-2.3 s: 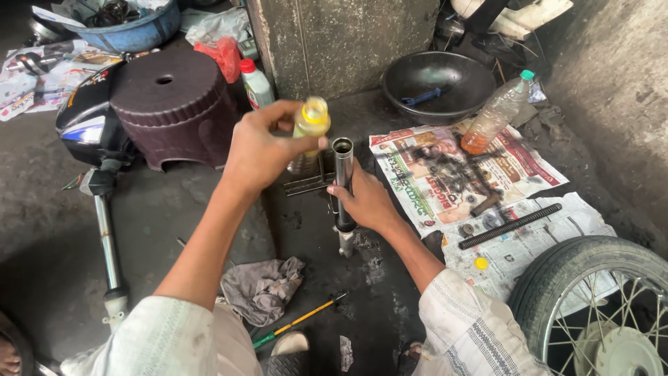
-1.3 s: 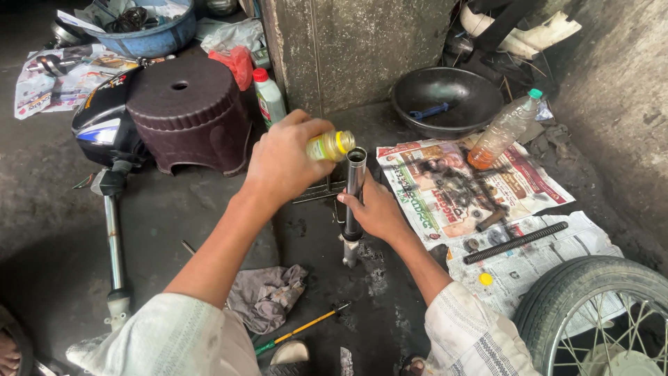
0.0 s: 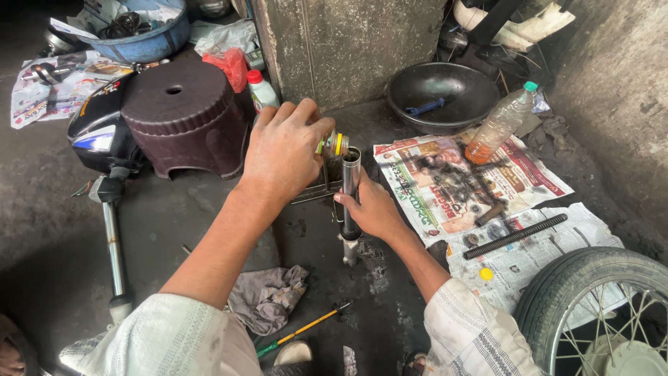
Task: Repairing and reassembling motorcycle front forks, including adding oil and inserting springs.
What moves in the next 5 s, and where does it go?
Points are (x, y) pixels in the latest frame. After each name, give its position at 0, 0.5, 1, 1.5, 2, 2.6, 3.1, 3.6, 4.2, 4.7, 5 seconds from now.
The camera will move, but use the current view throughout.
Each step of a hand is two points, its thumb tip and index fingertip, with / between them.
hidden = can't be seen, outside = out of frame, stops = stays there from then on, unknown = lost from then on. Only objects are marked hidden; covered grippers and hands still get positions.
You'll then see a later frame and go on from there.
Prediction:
small oil bottle with yellow label: (322, 146) (320, 150) (319, 119) (310, 129) (321, 150) (321, 146) (324, 146) (326, 141) (326, 144) (322, 106) (307, 120)
left hand: (312, 153)/(328, 128) (315, 163)/(327, 131) (327, 123)/(321, 93) (319, 133)/(311, 106) (323, 162)/(331, 128) (313, 155)/(327, 127) (316, 151)/(332, 128) (319, 147)/(335, 125) (338, 161)/(333, 126) (334, 107)/(323, 78) (318, 122)/(302, 93)

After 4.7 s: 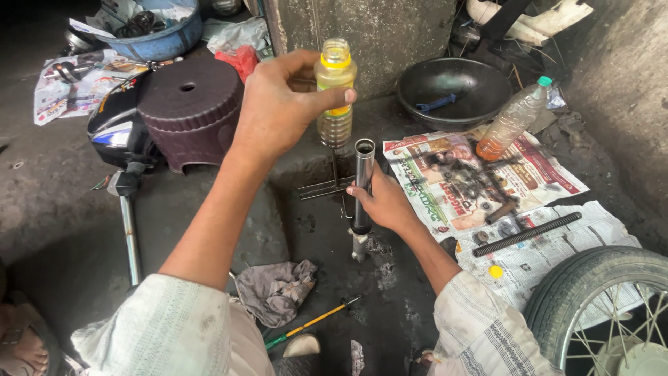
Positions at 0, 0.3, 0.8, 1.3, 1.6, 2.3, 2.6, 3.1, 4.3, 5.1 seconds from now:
small oil bottle with yellow label: (335, 96) (316, 111) (279, 163) (237, 205) (235, 230) (270, 252) (284, 247) (302, 224) (324, 206) (327, 204)
chrome and black fork tube: (362, 198) (361, 199) (354, 224) (344, 286) (347, 311) (348, 344) (352, 344) (338, 343) stops
yellow bottle cap: (496, 272) (496, 272) (496, 272) (496, 272) (496, 272) (496, 272) (496, 272) (496, 272) (374, 202) (366, 196)
left hand: (347, 97)/(336, 68) (330, 112)/(315, 84) (303, 159)/(284, 130) (295, 185)/(274, 151) (303, 199)/(279, 161) (318, 217)/(293, 180) (319, 219)/(296, 186) (331, 218)/(309, 189) (378, 225)/(369, 196) (382, 221)/(370, 196)
right hand: (350, 189)/(362, 162) (349, 190)/(361, 165) (342, 225)/(352, 216) (336, 289)/(343, 272) (334, 321)/(344, 301) (331, 355)/(349, 334) (356, 369)/(372, 321) (504, 296)/(512, 284) (391, 212)/(381, 195) (374, 202)/(373, 189)

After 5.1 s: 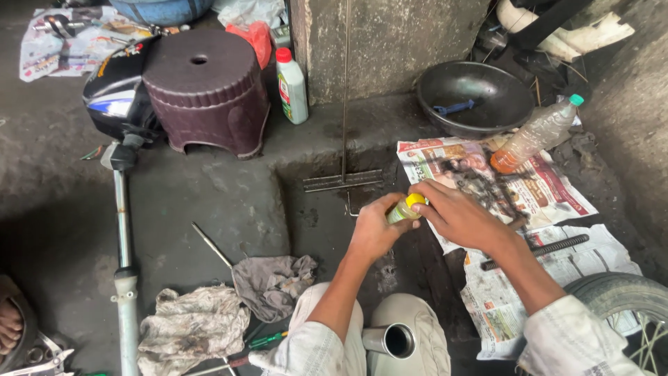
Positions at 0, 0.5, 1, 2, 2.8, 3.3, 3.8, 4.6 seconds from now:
small oil bottle with yellow label: (402, 212) (403, 209) (475, 221) (567, 275) stops
chrome and black fork tube: (384, 341) (384, 341) (384, 341) (384, 341) (392, 273) (372, 241) (374, 215) (375, 215)
yellow bottle cap: (415, 201) (418, 199) (506, 215) hidden (591, 269) stops
left hand: (418, 225)/(406, 198) (417, 220)/(407, 193) (412, 228)/(389, 196) (403, 238)/(387, 213) (371, 251)/(383, 242) (398, 231)/(386, 249) (405, 201)/(386, 219) (409, 199)/(390, 209)
right hand: (416, 207)/(414, 192) (415, 203)/(422, 195) (498, 221)/(504, 208) (546, 265)/(572, 251) (387, 244)/(395, 246) (434, 261)/(437, 265) (416, 287)/(422, 286) (490, 262)/(486, 277)

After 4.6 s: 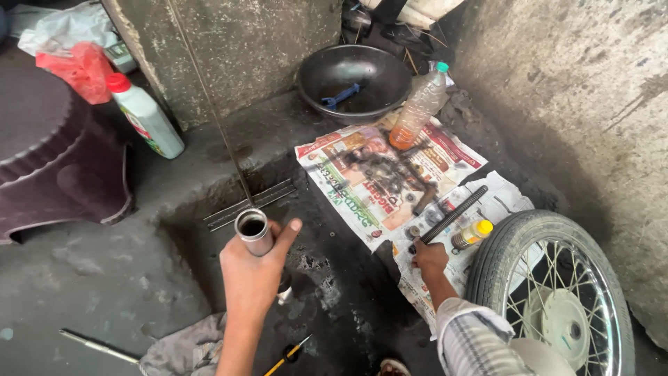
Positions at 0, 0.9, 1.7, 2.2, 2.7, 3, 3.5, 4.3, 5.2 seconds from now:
chrome and black fork tube: (265, 254) (260, 261) (255, 272) (252, 271) (254, 264) (250, 260) (268, 238) (277, 234) (272, 244)
long coil spring: (449, 219) (478, 147) (336, 234) (357, 234) (324, 208) (338, 146) (408, 37) (287, 61) (256, 65)
left hand: (295, 224)/(280, 241) (289, 229)/(273, 246) (283, 229)/(268, 247) (282, 230)/(266, 248) (284, 228)/(268, 244) (280, 218)/(266, 236) (293, 210)/(281, 207) (302, 211)/(291, 206) (304, 194)/(293, 194)
right hand: (415, 236)/(416, 251) (411, 199)/(419, 199) (325, 256)/(340, 271) (350, 259)/(360, 267) (339, 237)/(337, 237) (335, 199)/(336, 175) (324, 103)/(356, 68) (263, 167)/(249, 122) (264, 178)/(261, 167)

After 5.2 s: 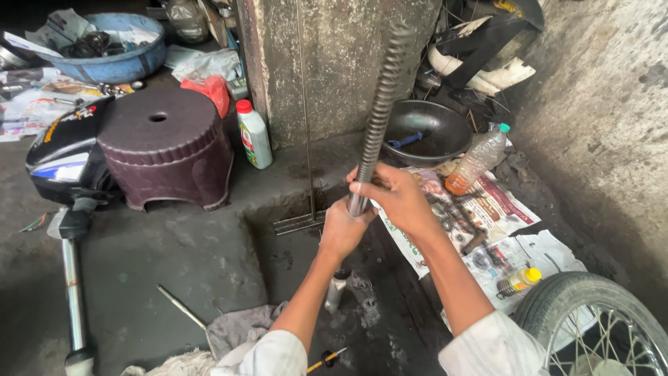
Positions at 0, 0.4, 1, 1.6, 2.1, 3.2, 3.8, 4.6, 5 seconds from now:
long coil spring: (381, 110) (371, 107) (368, 132) (367, 148) (363, 164) (363, 166) (362, 166) (357, 169) (357, 171)
right hand: (355, 189)/(352, 182) (352, 184)/(349, 173) (352, 183)/(351, 173) (355, 184)/(352, 174) (356, 184)/(353, 172) stops

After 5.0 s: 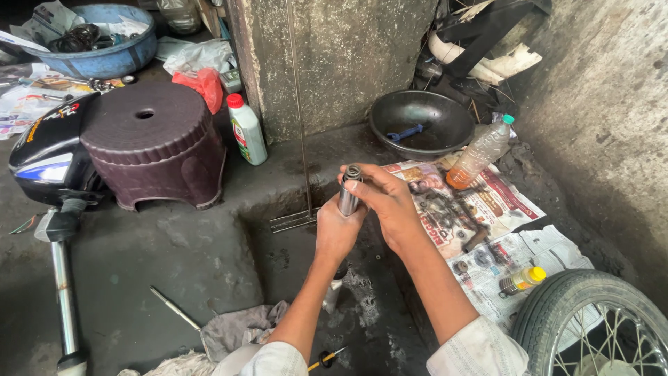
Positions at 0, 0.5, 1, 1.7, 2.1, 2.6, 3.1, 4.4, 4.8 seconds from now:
chrome and black fork tube: (340, 240) (341, 241) (341, 241) (335, 242) (321, 231) (322, 221) (333, 221) (346, 242) (345, 237)
long coil spring: (353, 172) (353, 173) (353, 180) (333, 188) (323, 185) (310, 182) (331, 180) (356, 191) (354, 190)
small metal washer: hidden hidden hidden hidden hidden hidden hidden (392, 185) (369, 180)
left hand: (364, 203)/(359, 203) (364, 204)/(359, 203) (366, 204)/(360, 203) (360, 211)/(346, 220) (342, 206)/(332, 218) (342, 198)/(333, 211) (354, 199)/(341, 211) (375, 215)/(360, 220) (373, 213)/(361, 214)
right hand: (352, 185)/(345, 171) (351, 187)/(346, 172) (352, 188)/(345, 175) (410, 227)/(408, 220) (474, 282)/(477, 272) (454, 245)/(449, 230) (441, 240)/(445, 239) (399, 185)/(389, 174) (382, 183)/(373, 176)

